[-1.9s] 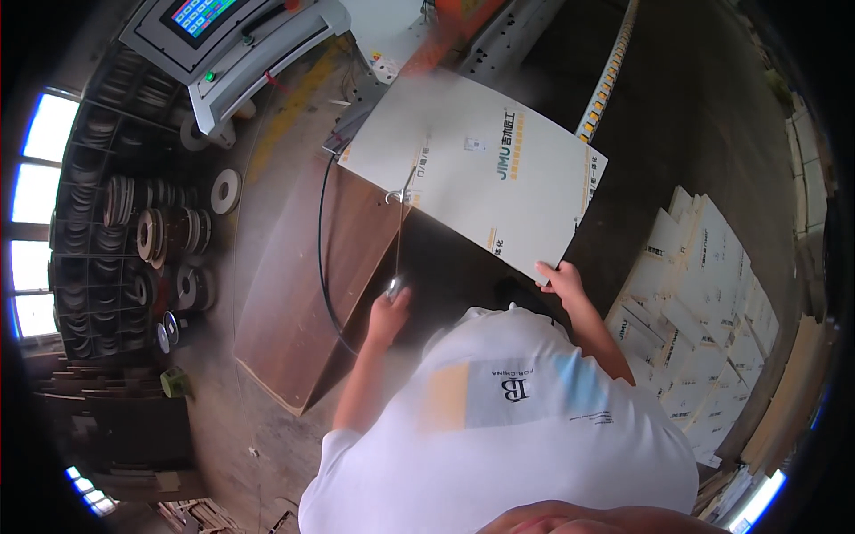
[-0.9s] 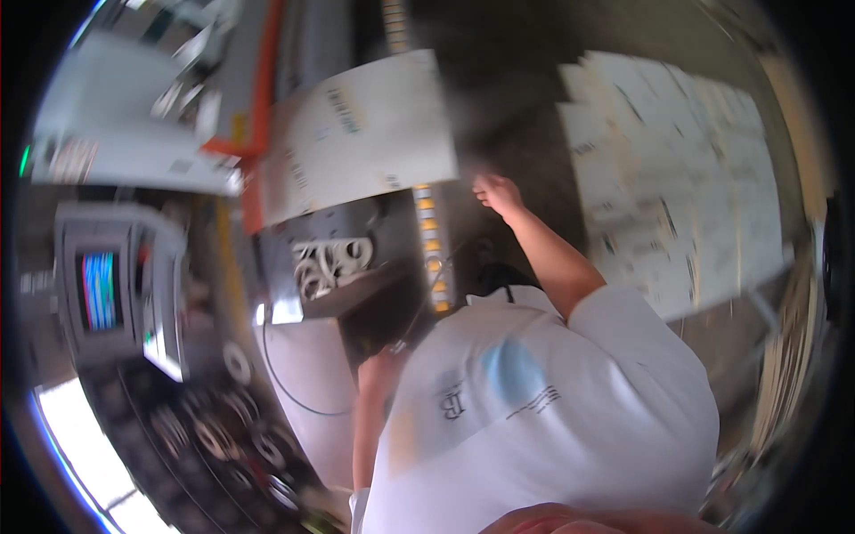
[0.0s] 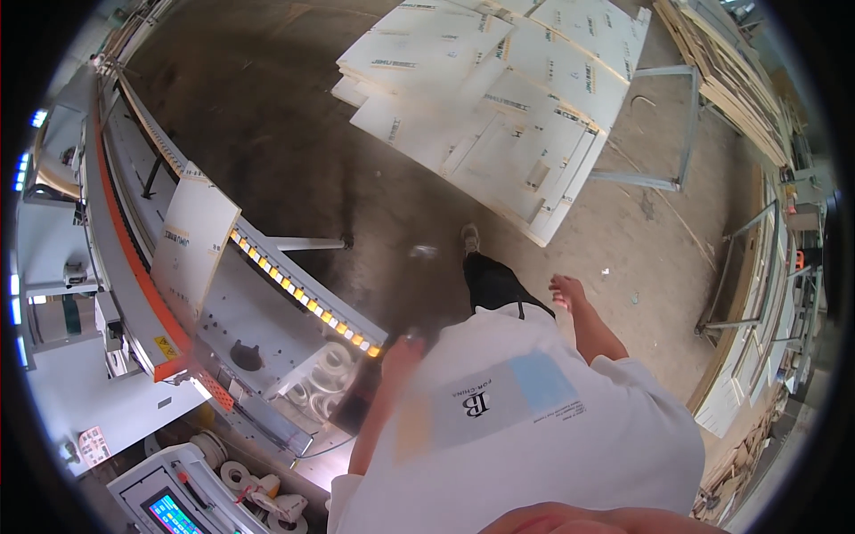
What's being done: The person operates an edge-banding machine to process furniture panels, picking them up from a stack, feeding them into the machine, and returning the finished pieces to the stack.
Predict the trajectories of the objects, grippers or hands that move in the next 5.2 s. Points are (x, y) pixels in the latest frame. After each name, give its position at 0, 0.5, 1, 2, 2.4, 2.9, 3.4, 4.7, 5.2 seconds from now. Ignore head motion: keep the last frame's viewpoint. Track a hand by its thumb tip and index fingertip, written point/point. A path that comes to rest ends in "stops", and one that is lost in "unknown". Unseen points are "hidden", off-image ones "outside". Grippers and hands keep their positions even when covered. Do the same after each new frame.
long narrow white panel: hidden (480, 78) (472, 58) (456, 51) (327, 156) (282, 275) (299, 333) (308, 338) (311, 330)
metal air blow gun with hose: (413, 324) (411, 298) (417, 280) (418, 260) (365, 324) (324, 453) (375, 435) (354, 495) (271, 533)
left hand: (421, 338)/(411, 345) (422, 319)/(416, 326) (426, 292)/(418, 302) (423, 278)/(411, 281) (373, 342)/(361, 347) (343, 445)/(353, 447) (388, 431)/(403, 435) (364, 494)/(373, 499) (263, 516)/(266, 518)
right hand: (556, 275)/(553, 283) (448, 136)/(454, 133) (481, 119)/(480, 108) (531, 103)/(528, 100) (455, 125)/(439, 125) (392, 191)/(377, 199) (360, 213)/(352, 227) (334, 254)/(340, 255) (352, 248)/(355, 247)

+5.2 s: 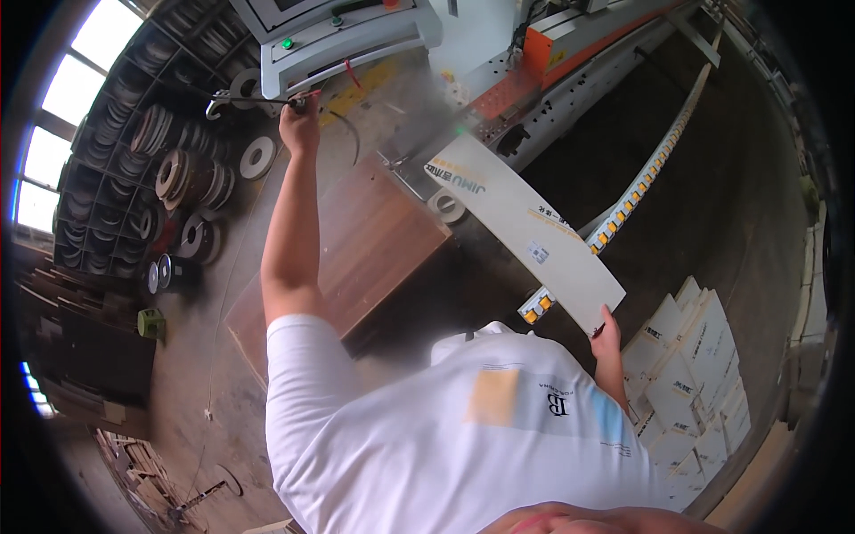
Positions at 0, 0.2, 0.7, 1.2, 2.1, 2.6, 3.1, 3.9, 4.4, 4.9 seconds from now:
long narrow white panel: (528, 230) (526, 228) (522, 224) (520, 218) (584, 170) (623, 144) stops
metal air blow gun with hose: (286, 101) (307, 86) (334, 87) (350, 101) (350, 101) hidden hidden hidden hidden hidden
left hand: (314, 99)/(309, 100) (335, 88)/(331, 91) (355, 100)/(355, 100) (505, 229)/(473, 208) (561, 155)/(534, 141) (600, 206)/(598, 206) (604, 244)/(604, 241) (665, 349)/(667, 334) (672, 335)/(674, 316) (661, 331)/(657, 323)
right hand: (605, 305)/(598, 302) (606, 328)/(602, 329) (606, 335)/(602, 335) (590, 307)/(589, 318) (629, 235)/(627, 242) (630, 283)/(627, 284) (557, 415)/(555, 416) (572, 433)/(564, 431) (606, 417)/(599, 416) (602, 422)/(595, 420)

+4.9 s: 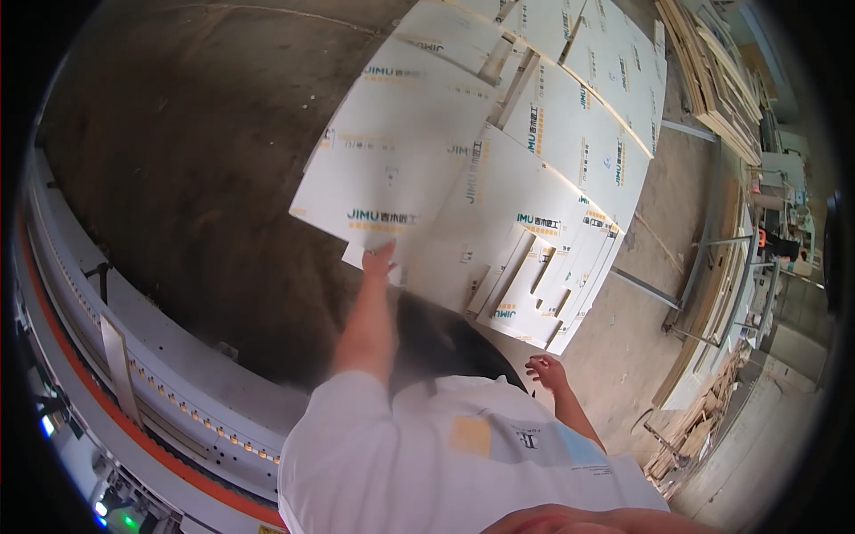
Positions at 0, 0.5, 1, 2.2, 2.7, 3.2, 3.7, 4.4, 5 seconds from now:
white JIMU panel: (397, 151) (393, 270) (421, 418) (377, 460) (380, 473) (388, 491) (393, 496) stops
metal air blow gun with hose: hidden hidden hidden outside outside (414, 527) (447, 512) (486, 517) outside
left hand: (394, 243)/(383, 241) (401, 346)/(393, 331) (426, 501)/(422, 493) outside outside (422, 518)/(419, 516) (448, 510)/(446, 508) (492, 516)/(485, 515) (477, 528)/(479, 526)
right hand: (532, 360)/(529, 359) (534, 314)/(532, 310) (483, 276)/(492, 267) (445, 439)/(443, 430) (450, 446)/(448, 435) (449, 450)/(449, 442) (453, 443)/(456, 437) (445, 455)/(447, 445) (444, 454)/(444, 444)

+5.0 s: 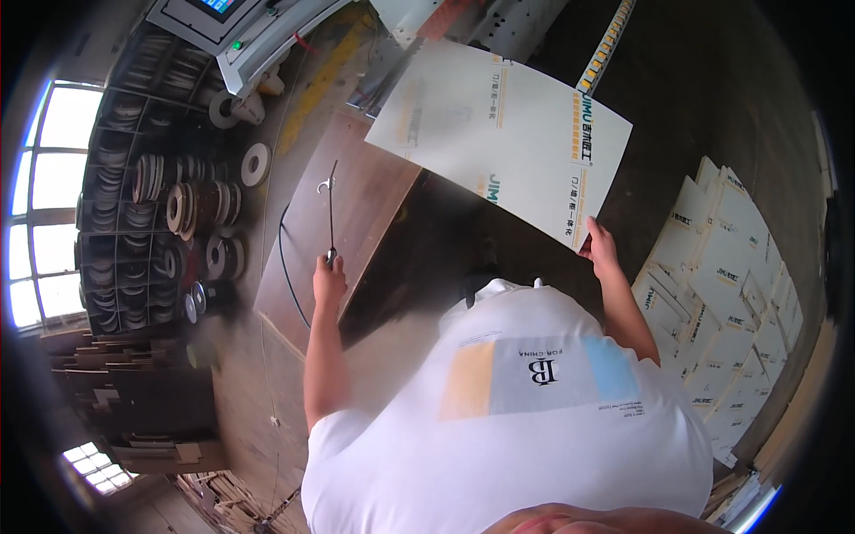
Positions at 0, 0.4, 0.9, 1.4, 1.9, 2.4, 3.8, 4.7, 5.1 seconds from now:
white JIMU panel: (502, 136) (501, 135) (504, 141) (496, 122) (516, 91) outside stops
white JIMU panel: (735, 227) (735, 227) (735, 227) (735, 227) (735, 227) (735, 227) (736, 267) (626, 158) (525, 143)
metal air blow gun with hose: (331, 244) (392, 204) (356, 245) (423, 262) (403, 236) (479, 232) (589, 242) (545, 156) (447, 170)
left hand: (343, 257)/(338, 262) (406, 212)/(405, 219) (368, 258)/(365, 262) (414, 274)/(410, 265) (406, 253)/(398, 253) (477, 250)/(469, 236) (582, 258)/(571, 256) (561, 175)/(569, 174) (461, 180)/(469, 178)
right hand: (590, 216)/(580, 221) (598, 210)/(583, 219) (583, 221)/(570, 228) (571, 194)/(561, 196) (586, 148)/(576, 153) (630, 179)/(618, 176) (702, 312)/(698, 308) (660, 291)/(648, 267) (597, 230)/(584, 223)

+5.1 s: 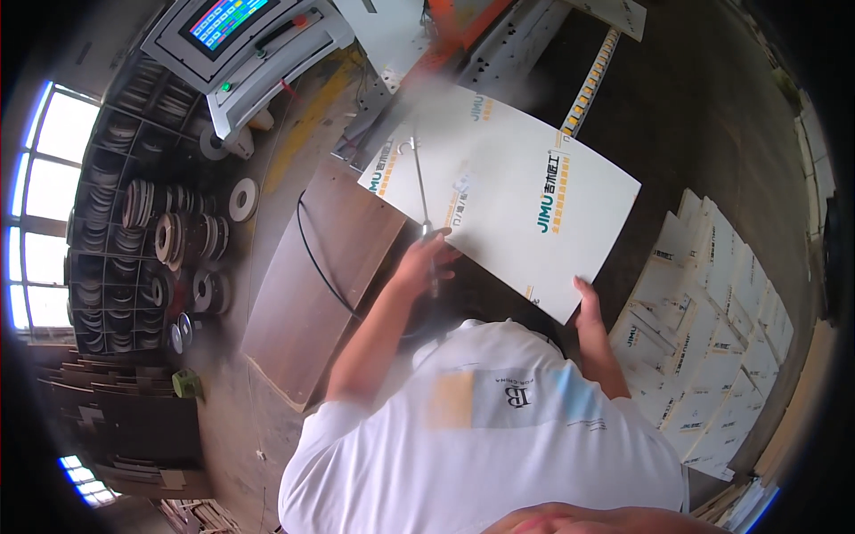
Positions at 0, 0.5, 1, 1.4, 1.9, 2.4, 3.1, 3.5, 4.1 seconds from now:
white JIMU panel: (505, 194) (492, 184) (491, 183) (485, 183) (483, 185) (481, 180) (485, 179) (489, 162) (540, 111)
metal air blow gun with hose: (426, 224) (433, 208) (439, 311) (422, 342) (387, 331) (368, 246) (364, 278) (401, 292) (431, 290)
left hand: (440, 234)/(449, 231) (437, 218)/(436, 238) (422, 313)/(413, 317) (394, 341)/(389, 344) (377, 342)/(369, 342) (377, 255)/(383, 269) (378, 294)/(378, 307) (409, 307)/(405, 320) (431, 304)/(419, 307)
right hand: (578, 277)/(565, 269) (584, 264)/(570, 265) (578, 268)/(567, 271) (583, 266)/(571, 268) (585, 264)/(573, 268) (587, 257)/(574, 263) (558, 252)/(542, 252) (555, 231)/(546, 234) (583, 183)/(574, 186)

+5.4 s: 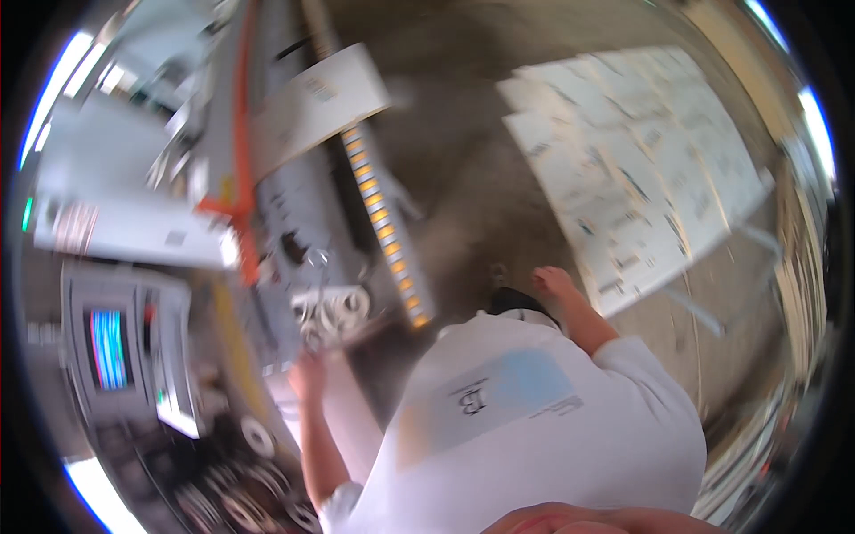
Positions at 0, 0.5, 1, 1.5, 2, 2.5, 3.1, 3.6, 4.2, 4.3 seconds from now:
white JIMU panel: (681, 180) (681, 180) (681, 180) (681, 180) (681, 180) (675, 190) (647, 207) (610, 226) (438, 285) (394, 289)
metal air blow gun with hose: (311, 334) (183, 410) hidden hidden hidden hidden hidden hidden (179, 350) (179, 350)
left hand: (323, 348)/(308, 348) (186, 389)/(189, 396) (236, 314)/(239, 316) (572, 309)/(575, 306) (599, 233)/(594, 231) (630, 136)/(625, 125) (576, 155)/(568, 158) (501, 246)/(495, 246) (359, 373)/(354, 375) (325, 372)/(316, 370)
right hand: (536, 276)/(537, 279) (554, 298)/(554, 302) (574, 338)/(572, 340) (641, 300)/(637, 302) (678, 262)/(680, 269) (685, 261)/(684, 270) (664, 294)/(647, 301) (668, 282)/(656, 294) (567, 244)/(559, 257) (535, 245)/(529, 257)

